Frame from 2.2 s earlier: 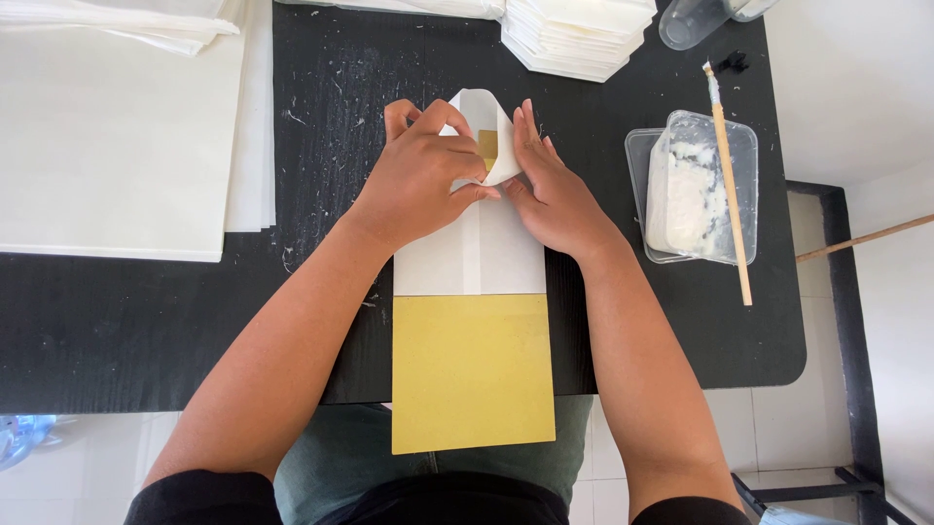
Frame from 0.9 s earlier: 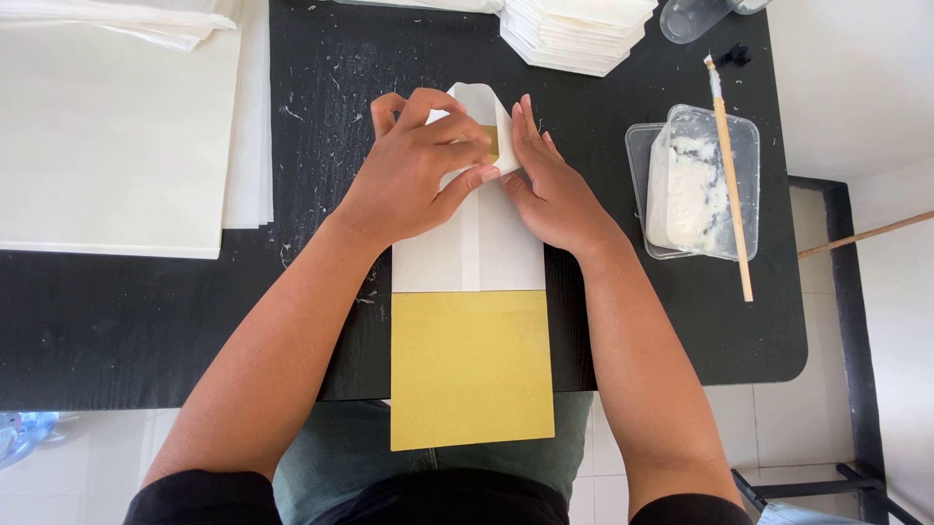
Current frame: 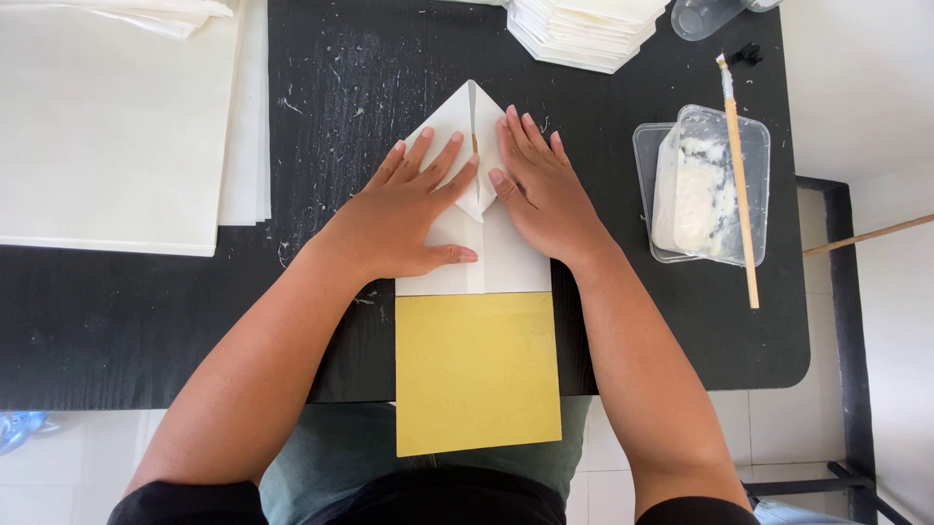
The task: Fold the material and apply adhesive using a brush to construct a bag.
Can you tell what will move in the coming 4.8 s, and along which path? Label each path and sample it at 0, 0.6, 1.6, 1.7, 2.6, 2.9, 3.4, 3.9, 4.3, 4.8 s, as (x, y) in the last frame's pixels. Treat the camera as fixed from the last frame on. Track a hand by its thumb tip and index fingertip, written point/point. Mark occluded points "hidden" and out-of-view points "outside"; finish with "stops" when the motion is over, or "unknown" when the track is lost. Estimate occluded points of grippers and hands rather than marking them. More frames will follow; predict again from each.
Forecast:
left hand: (485, 257)/(478, 166) (475, 234)/(461, 148) (503, 223)/(478, 229) (502, 227)/(476, 229) (478, 256)/(474, 188) (476, 258)/(474, 179) (477, 281)/(476, 197) (467, 279)/(475, 218) (460, 266)/(471, 225) (472, 191)/(477, 154)
right hand: (491, 172)/(497, 124) (506, 154)/(512, 107) (529, 140)/(527, 98) (529, 140)/(530, 98) (491, 165)/(492, 123) (508, 154)/(503, 108) (502, 157)/(497, 112) (478, 188)/(487, 129) (465, 207)/(482, 130) (460, 225)/(491, 127)

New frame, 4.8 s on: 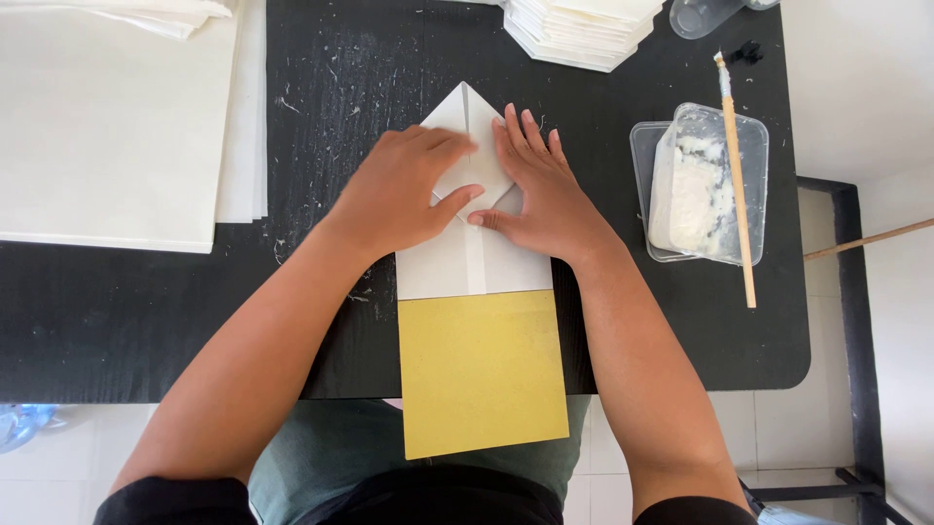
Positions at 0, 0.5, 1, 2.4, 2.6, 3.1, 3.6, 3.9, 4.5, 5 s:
left hand: (472, 188)/(478, 151) (493, 218)/(508, 108) (486, 237)/(506, 106) (481, 251)/(509, 113) (481, 249)/(506, 112) (469, 297)/(461, 202) (486, 171)/(463, 100) (491, 162)/(479, 81) (461, 147)/(436, 73) (445, 214)/(485, 164)
right hand: (460, 222)/(492, 124) (501, 167)/(511, 116) (506, 174)/(538, 106) (470, 213)/(505, 125) (467, 205)/(497, 133) (454, 217)/(499, 136) (456, 226)/(500, 142) (461, 223)/(503, 136) (463, 221)/(505, 131) (525, 187)/(488, 139)

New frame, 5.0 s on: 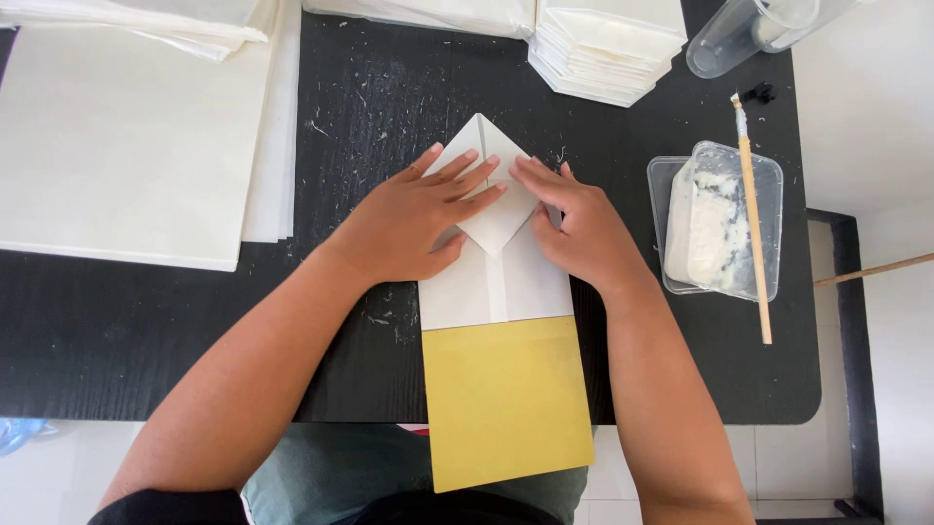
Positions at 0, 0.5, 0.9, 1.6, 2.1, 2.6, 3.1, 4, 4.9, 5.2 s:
white paper bag with yellow card insert: (496, 299) (497, 297) (494, 298) (496, 308) (499, 317) (500, 317) (502, 317) (485, 305) (487, 299) (494, 306)
left hand: (464, 238)/(505, 191) (456, 224)/(498, 200) (459, 233)/(491, 200) (489, 254)/(499, 214) (487, 245)/(501, 220) (482, 224)/(490, 194) (480, 222)/(483, 214) (484, 182)/(449, 121) (467, 221)/(445, 115) (474, 216)/(461, 130)
right hand: (543, 214)/(509, 167) (529, 227)/(506, 196) (509, 243)/(491, 226) (499, 243)/(495, 237) (503, 220)/(502, 214) (501, 193)/(501, 192) (496, 191)/(507, 177) (495, 209)/(532, 172) (523, 200)/(531, 150) (492, 219)/(537, 158)

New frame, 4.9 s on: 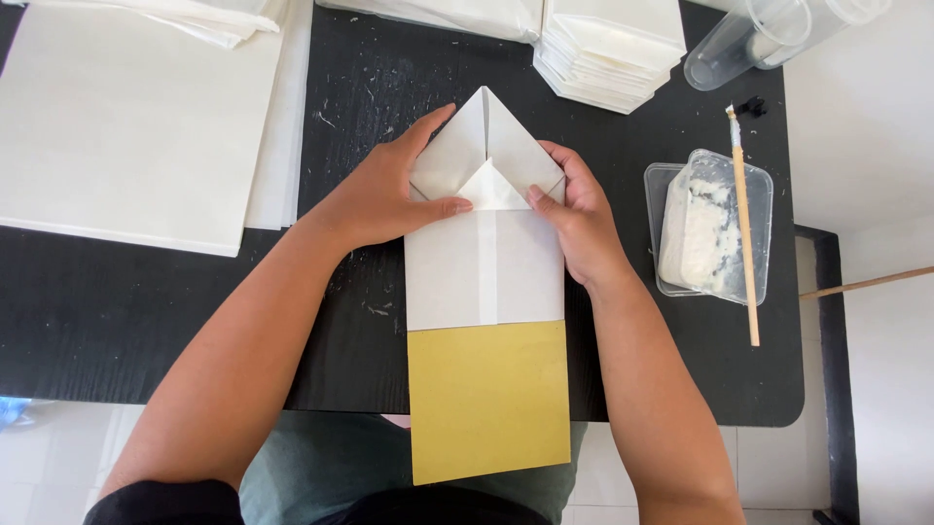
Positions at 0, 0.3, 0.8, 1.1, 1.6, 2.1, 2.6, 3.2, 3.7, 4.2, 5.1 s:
white paper bag with yellow card insert: (486, 289) (492, 295) (495, 298) (502, 310) (508, 318) (491, 348) (490, 352) (511, 326) (511, 341) stops
left hand: (470, 209)/(452, 107) (477, 206)/(466, 122) (464, 212)/(460, 131) (481, 227)/(479, 147) (483, 232)/(484, 189) (486, 199)/(481, 189) (473, 202)/(485, 198) (464, 187)/(466, 181) (489, 192)/(500, 173) (506, 217)/(517, 190) (493, 204)/(491, 122)
right hand: (524, 194)/(532, 146) (493, 210)/(538, 154) (500, 212)/(531, 159) (506, 202)/(533, 196) (502, 199)/(535, 206) (459, 239)/(498, 237) (451, 243)/(488, 236) (494, 208)/(533, 212) (488, 217)/(524, 218) (499, 211)/(531, 215) (512, 202)/(549, 218)

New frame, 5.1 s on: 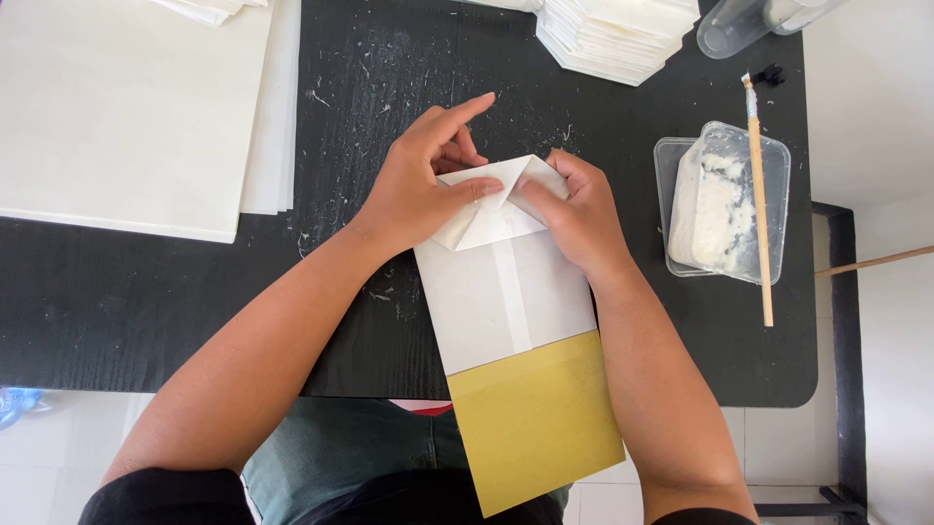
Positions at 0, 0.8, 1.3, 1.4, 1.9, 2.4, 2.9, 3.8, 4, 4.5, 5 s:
white paper bag with yellow card insert: (517, 328) (492, 315) (484, 309) (483, 307) (482, 306) (483, 307) (487, 296) (494, 288) stops
wooden-handled glue brush: (759, 200) (759, 200) (759, 200) (759, 200) (759, 200) (759, 200) (759, 200) (771, 166) (756, 193) (792, 172) (920, 131)
left hand: (496, 186)/(492, 98) (468, 136)/(469, 99) (495, 176)/(484, 135) (492, 180)/(481, 132) (463, 135)/(472, 106) (440, 114)/(466, 90) (466, 212)/(466, 175) (473, 197)/(473, 169) (472, 196)/(475, 167) stops
right hand: (516, 183)/(555, 199) (505, 161)/(538, 178) (506, 150)/(535, 168) (528, 142)/(540, 170) (501, 156)/(533, 172) (534, 142)/(539, 173) (563, 145)/(553, 134) (736, 163)/(741, 164) (768, 195)/(765, 196) (798, 162)/(768, 165) (920, 117)/(914, 100)

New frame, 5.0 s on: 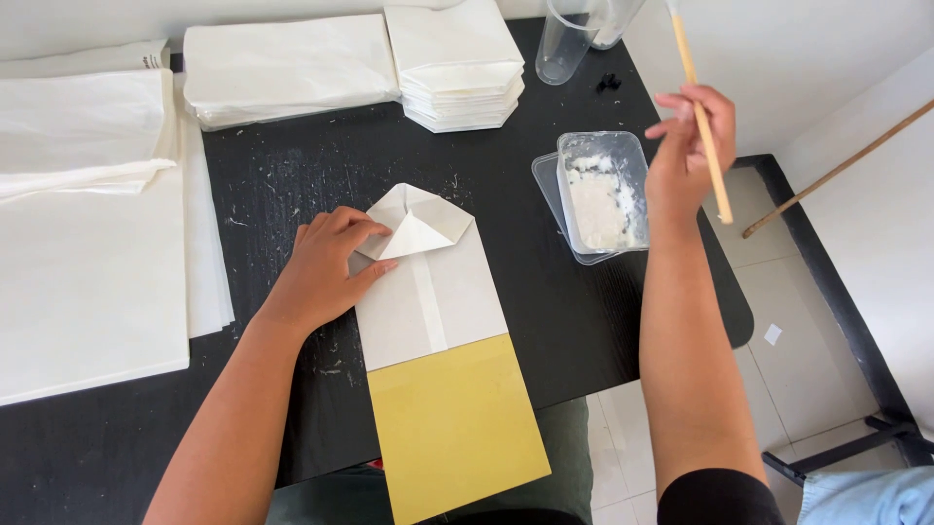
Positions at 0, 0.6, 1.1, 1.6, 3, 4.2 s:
wooden-handled glue brush: (699, 111) (787, 128) (707, 117) (767, 123) (733, 136) (683, 108)
left hand: (389, 262)/(388, 238) (389, 264)/(389, 239) (386, 266)/(390, 239) (387, 271)/(385, 243) (385, 276)/(384, 247) (425, 282)/(427, 237)
right hand: (689, 103)/(682, 92) (752, 120)/(754, 116) (655, 142)/(657, 138) (715, 138)/(711, 127) (686, 157)/(678, 143) (666, 102)/(672, 102)

